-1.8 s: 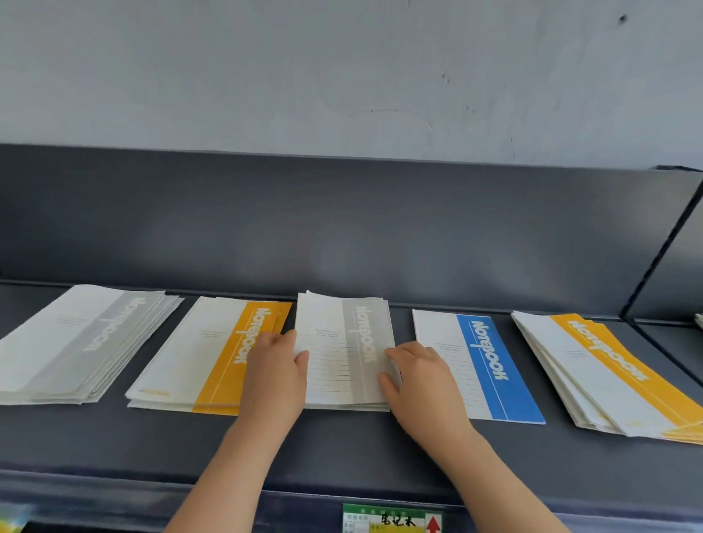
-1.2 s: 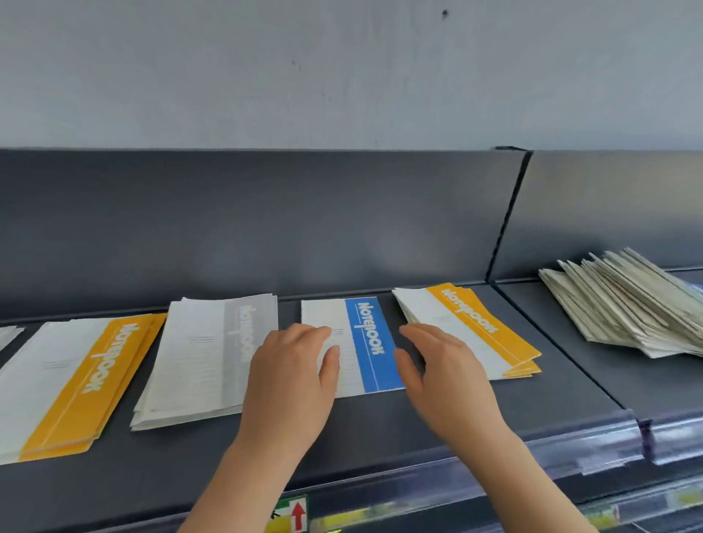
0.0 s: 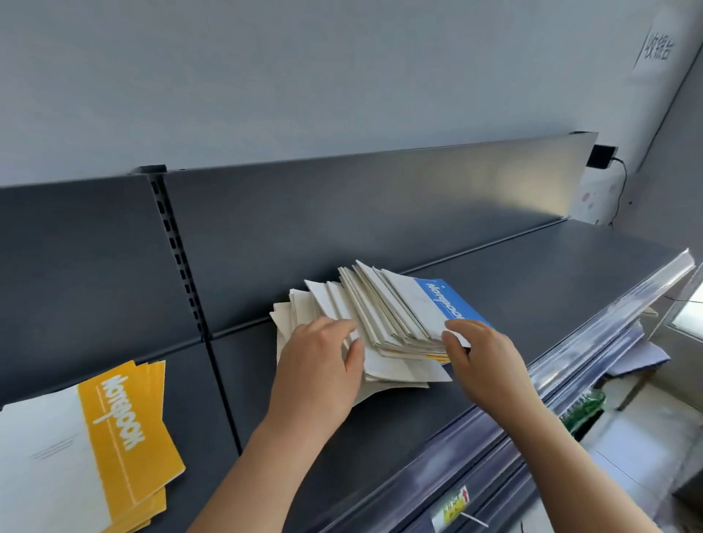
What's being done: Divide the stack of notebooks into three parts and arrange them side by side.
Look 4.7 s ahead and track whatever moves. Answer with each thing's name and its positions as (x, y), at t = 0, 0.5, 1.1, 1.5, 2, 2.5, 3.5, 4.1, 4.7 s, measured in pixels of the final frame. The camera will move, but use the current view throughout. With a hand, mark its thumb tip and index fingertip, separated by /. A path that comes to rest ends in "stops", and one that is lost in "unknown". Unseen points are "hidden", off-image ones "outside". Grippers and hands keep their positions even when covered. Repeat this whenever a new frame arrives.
blue-striped notebooks: (431, 304) (418, 303) (405, 308) (376, 296) (164, 417) outside outside outside outside
left hand: (358, 329)/(358, 323) (409, 300)/(398, 312) (375, 320)/(375, 311) (342, 329)/(339, 309) (58, 508)/(71, 471) outside outside outside (278, 347)/(288, 339)
right hand: (448, 330)/(443, 322) (449, 330)/(436, 319) (450, 322)/(449, 335) (416, 308)/(404, 298) (245, 398)/(224, 399) outside outside (9, 493)/(33, 446) (397, 317)/(392, 311)

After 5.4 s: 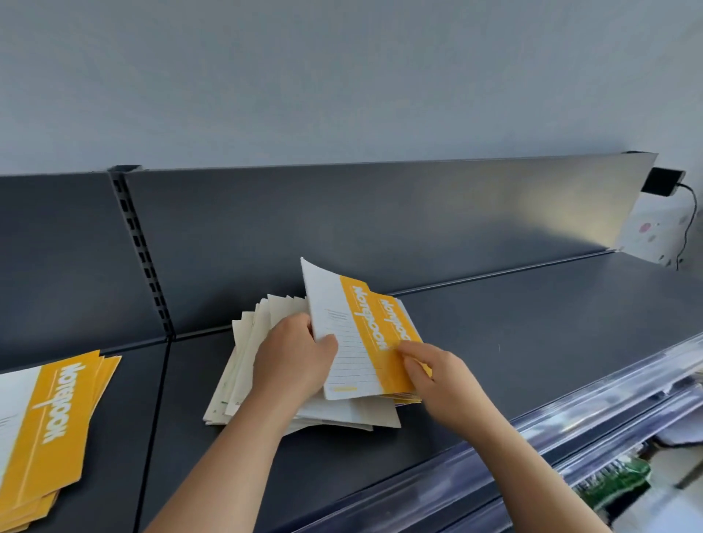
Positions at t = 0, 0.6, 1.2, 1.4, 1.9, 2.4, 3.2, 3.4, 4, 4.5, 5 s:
yellow-striped notebooks: (357, 335) (341, 337) (177, 344) (23, 400) outside outside outside outside outside stops
left hand: (327, 334)/(322, 345) (312, 336)/(327, 332) (89, 384)/(99, 353) outside unknown
right hand: (407, 353)/(391, 348) (400, 353)/(397, 359) (216, 359)/(211, 326) (56, 415)/(32, 385) outside outside outside outside outside outside (107, 468)/(146, 419)

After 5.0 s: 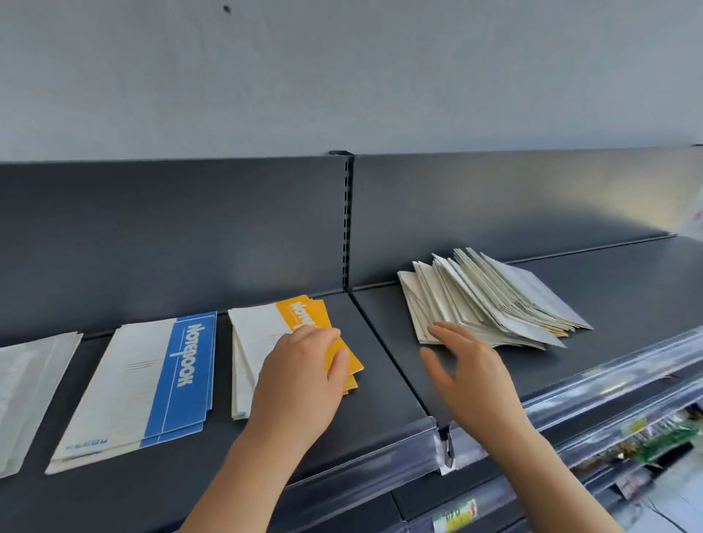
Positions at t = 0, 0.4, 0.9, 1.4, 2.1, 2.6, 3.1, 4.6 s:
gray-striped notebooks: (538, 291) (538, 291) (524, 283) (510, 289) (484, 289) (437, 288) (258, 354) outside
left hand: (344, 338)/(342, 322) (437, 297)/(433, 285) (517, 277)/(511, 285) (504, 279)/(498, 275) (501, 291)/(517, 270) (451, 298)/(442, 273) (240, 421)/(255, 359) outside
right hand: (423, 349)/(425, 325) (509, 306)/(507, 292) (554, 302)/(560, 315) (565, 306)/(563, 317) (551, 303)/(543, 312) (504, 292)/(516, 272) (333, 365)/(328, 336) outside

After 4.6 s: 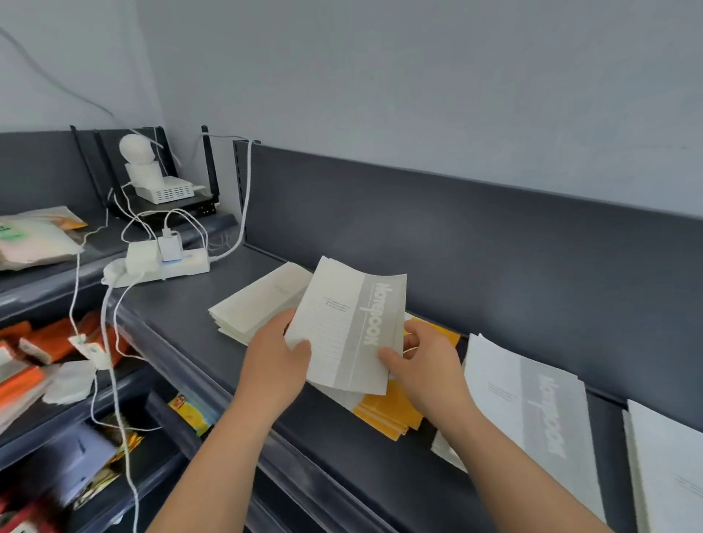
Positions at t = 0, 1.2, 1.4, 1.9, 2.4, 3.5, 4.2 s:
gray-striped notebooks: (349, 326) (303, 308) (303, 308) (303, 308) hidden hidden hidden
left hand: (301, 339)/(318, 313) (286, 299)/(294, 285) (339, 317)/(349, 296) (685, 524)/(685, 478) outside unknown
right hand: (381, 341)/(391, 319) (341, 318)/(361, 300) (397, 349)/(415, 337) outside unknown

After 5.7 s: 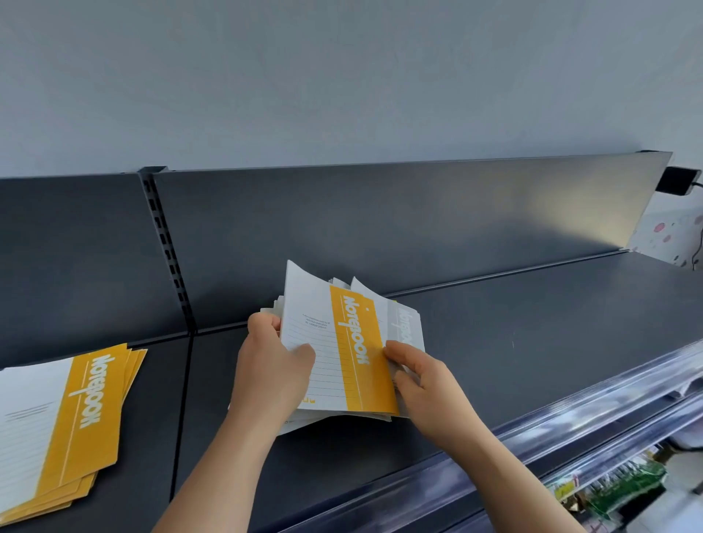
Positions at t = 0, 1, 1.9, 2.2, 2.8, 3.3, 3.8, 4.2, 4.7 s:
yellow-striped notebooks: (338, 346) (66, 390) (28, 435) stops
gray-striped notebooks: (400, 322) (400, 322) (400, 322) (400, 322) (367, 329) (340, 340) (309, 343) (314, 353) (307, 335)
left hand: (299, 342)/(286, 326) (17, 417)/(28, 365) outside (118, 388)/(133, 356) (332, 331)/(313, 350) (305, 345)/(308, 340) (274, 357)/(263, 344) (277, 376)/(272, 353) (259, 364)/(251, 337)
right hand: (392, 359)/(381, 337) (143, 385)/(117, 358) (72, 412)/(99, 370) (233, 372)/(245, 340) (384, 368)/(383, 352) (396, 363)/(392, 376) (391, 364)/(379, 355) (391, 367)/(374, 340) (401, 357)/(399, 334)

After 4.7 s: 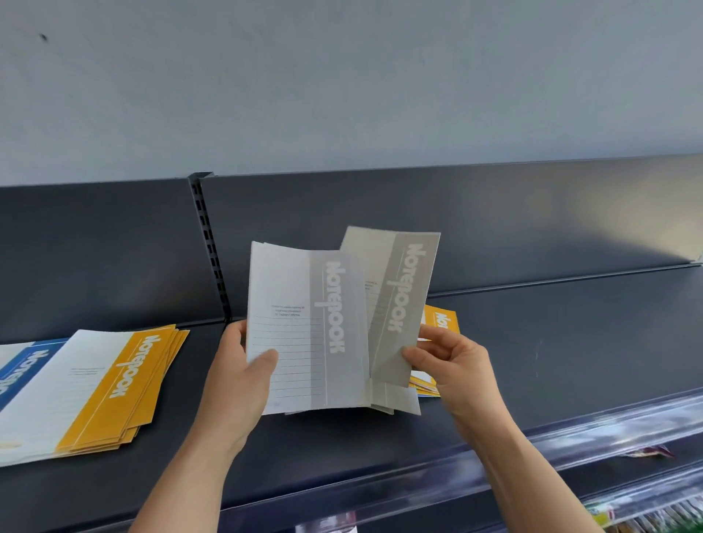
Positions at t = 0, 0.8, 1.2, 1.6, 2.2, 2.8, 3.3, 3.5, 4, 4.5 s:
gray-striped notebooks: (324, 327) (246, 347) (49, 399) outside outside outside outside outside outside outside
left hand: (273, 347)/(268, 322) (182, 370)/(184, 340) outside outside outside outside outside outside outside outside
right hand: (406, 354)/(404, 331) (278, 365)/(276, 335) (49, 419)/(24, 382) outside outside outside outside outside outside outside

